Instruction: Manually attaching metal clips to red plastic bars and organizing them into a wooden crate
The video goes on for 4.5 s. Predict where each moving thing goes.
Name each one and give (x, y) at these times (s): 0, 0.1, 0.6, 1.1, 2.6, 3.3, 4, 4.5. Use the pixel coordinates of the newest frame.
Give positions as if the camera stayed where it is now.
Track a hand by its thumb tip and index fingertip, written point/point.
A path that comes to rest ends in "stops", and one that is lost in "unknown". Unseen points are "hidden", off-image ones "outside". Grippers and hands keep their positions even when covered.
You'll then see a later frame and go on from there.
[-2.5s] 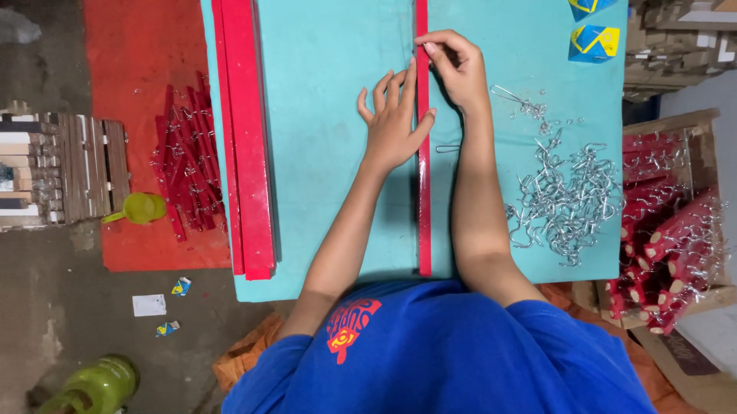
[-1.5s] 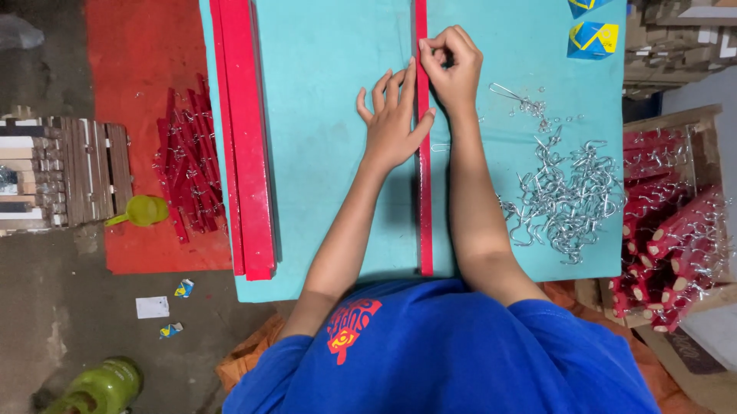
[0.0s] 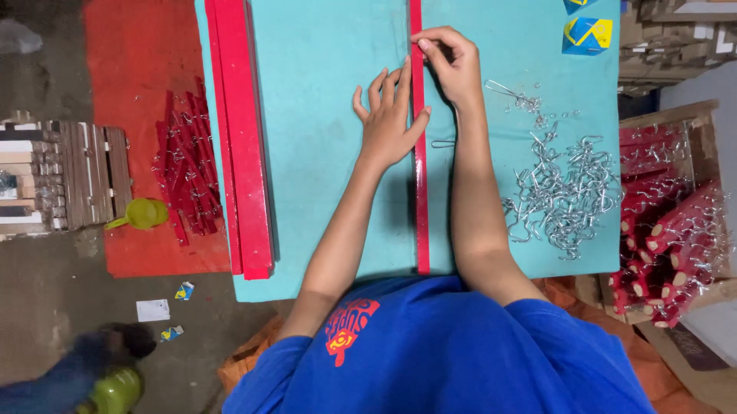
red plastic bar: (419, 131) (419, 131) (419, 131) (419, 131) (418, 132) (417, 131) (419, 134) (412, 98)
left hand: (426, 109)/(408, 60) (426, 109)/(408, 61) (425, 110)/(408, 61) (426, 110)/(409, 61) (424, 111)/(407, 62) (425, 112)/(408, 63) (439, 153)/(428, 78) (426, 126)/(418, 70)
right hand: (421, 40)/(411, 38) (420, 41)/(414, 40) (427, 34)/(418, 44) (417, 41)/(418, 43) (418, 38)/(420, 50) (415, 44)/(413, 43) (545, 78)/(544, 77) (531, 81)/(540, 82)

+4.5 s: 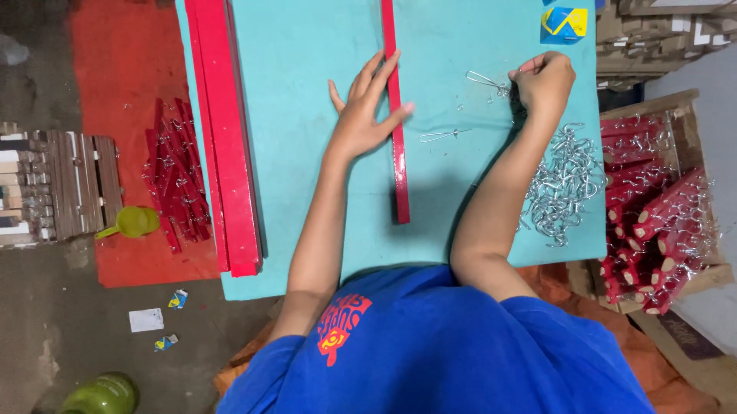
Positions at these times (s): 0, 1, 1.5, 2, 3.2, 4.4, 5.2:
red plastic bar: (394, 86) (392, 62) (391, 64) (391, 64) (391, 64) (391, 64) (393, 50)
small metal screw eye: (511, 76) (401, 126) (400, 129) (397, 131) (396, 130) (394, 133) (397, 127)
left hand: (409, 114)/(399, 58) (411, 165)/(397, 76) stops
right hand: (514, 71)/(523, 71) (401, 124)/(406, 120) (400, 129)/(404, 126) (399, 132)/(408, 134) (395, 130)/(408, 134) (399, 131)/(393, 130) (398, 137)/(395, 122)

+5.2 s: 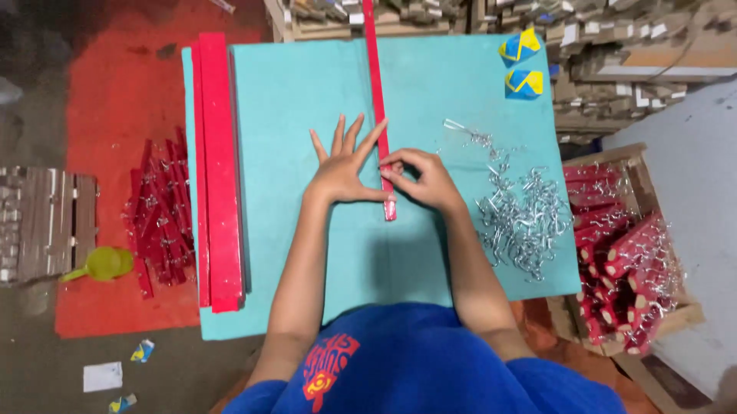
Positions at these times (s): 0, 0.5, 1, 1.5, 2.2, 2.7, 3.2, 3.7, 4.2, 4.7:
right hand: (381, 176)/(379, 163) (382, 173)/(376, 166) (389, 162)/(376, 159) (384, 169)/(375, 166) (387, 163)/(379, 163) (382, 175)/(391, 172) (379, 172)/(397, 177) (388, 170)/(388, 165) (388, 170)/(391, 166) (384, 166)/(394, 170)

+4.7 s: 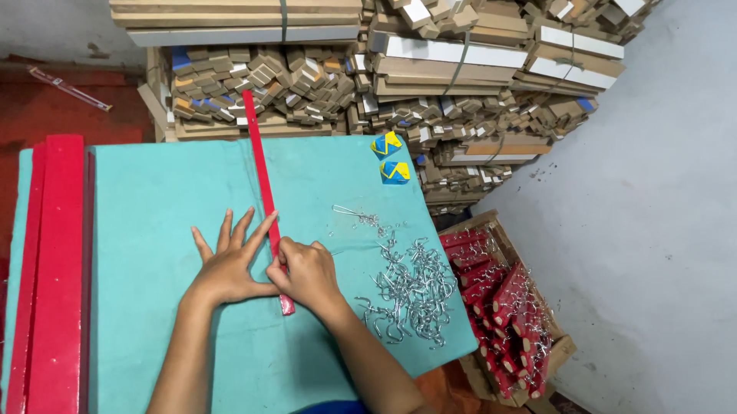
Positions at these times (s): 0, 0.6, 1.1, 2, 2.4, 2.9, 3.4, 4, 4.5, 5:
red plastic bar: (266, 197) (265, 196) (255, 204) (258, 207) (256, 209) (258, 209) (255, 206) (256, 206) (256, 205) (249, 201)
small metal screw eye: (276, 260) (272, 260) (249, 276) stops
metal hook clip: hidden hidden hidden (370, 262) (330, 254) (270, 248) (276, 240) (277, 239) (266, 243) (256, 237)
left hand: (285, 299)/(276, 219) (284, 298)/(274, 217) (270, 305)/(265, 224) (269, 313)/(266, 227) (268, 313)/(262, 226) (261, 251)/(257, 251) (268, 249)/(269, 243) (275, 293)/(271, 226) (279, 293)/(271, 226) (280, 288)/(271, 223)
right hand: (275, 263)/(285, 266) (274, 265)/(289, 274) (385, 259)/(392, 249) (371, 268)/(370, 261) (332, 254)/(336, 243) (271, 251)/(272, 243) (281, 235)/(283, 221) (277, 240)/(277, 233) (270, 250)/(268, 244) (264, 246)/(263, 241)

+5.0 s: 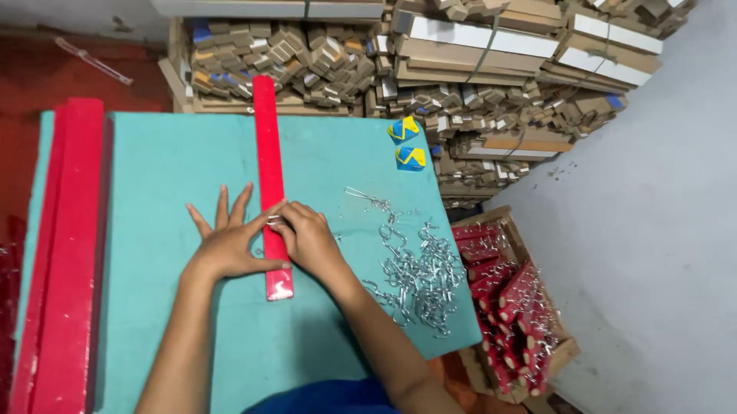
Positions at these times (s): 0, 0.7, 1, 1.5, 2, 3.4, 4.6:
left hand: (295, 272)/(289, 208) (288, 274)/(284, 213) (290, 272)/(285, 213) (294, 271)/(287, 210) (292, 273)/(289, 211) (297, 273)/(292, 208) (289, 244)/(289, 211)
right hand: (282, 229)/(281, 225) (284, 232)/(281, 230) (285, 231)/(283, 230) (285, 229)/(284, 227) (284, 233)/(287, 227) (402, 246)/(406, 244) (322, 257)/(316, 244)

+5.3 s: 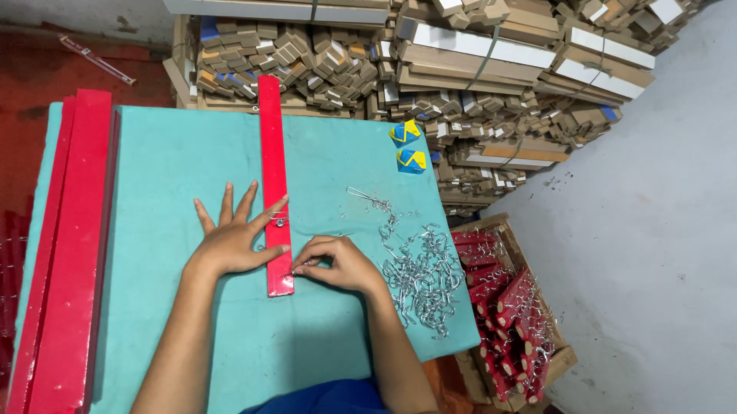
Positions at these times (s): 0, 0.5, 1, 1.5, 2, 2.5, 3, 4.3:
red plastic bar: (274, 182) (275, 181) (276, 181) (277, 181) (276, 181) (277, 181) (277, 184) (285, 226)
left hand: (286, 250)/(285, 201) (283, 280)/(281, 203) (283, 281)/(281, 205) (280, 284)/(282, 207) (281, 284)/(281, 207) (280, 285)/(282, 208) (280, 290)/(281, 215) (281, 243)/(279, 200)
right hand: (296, 271)/(293, 266) (300, 270)/(299, 266) (289, 278)/(289, 276) (290, 278)/(288, 276) (291, 280)/(293, 275) (289, 284)/(293, 273) (395, 235)/(386, 223) (335, 203)/(338, 204)

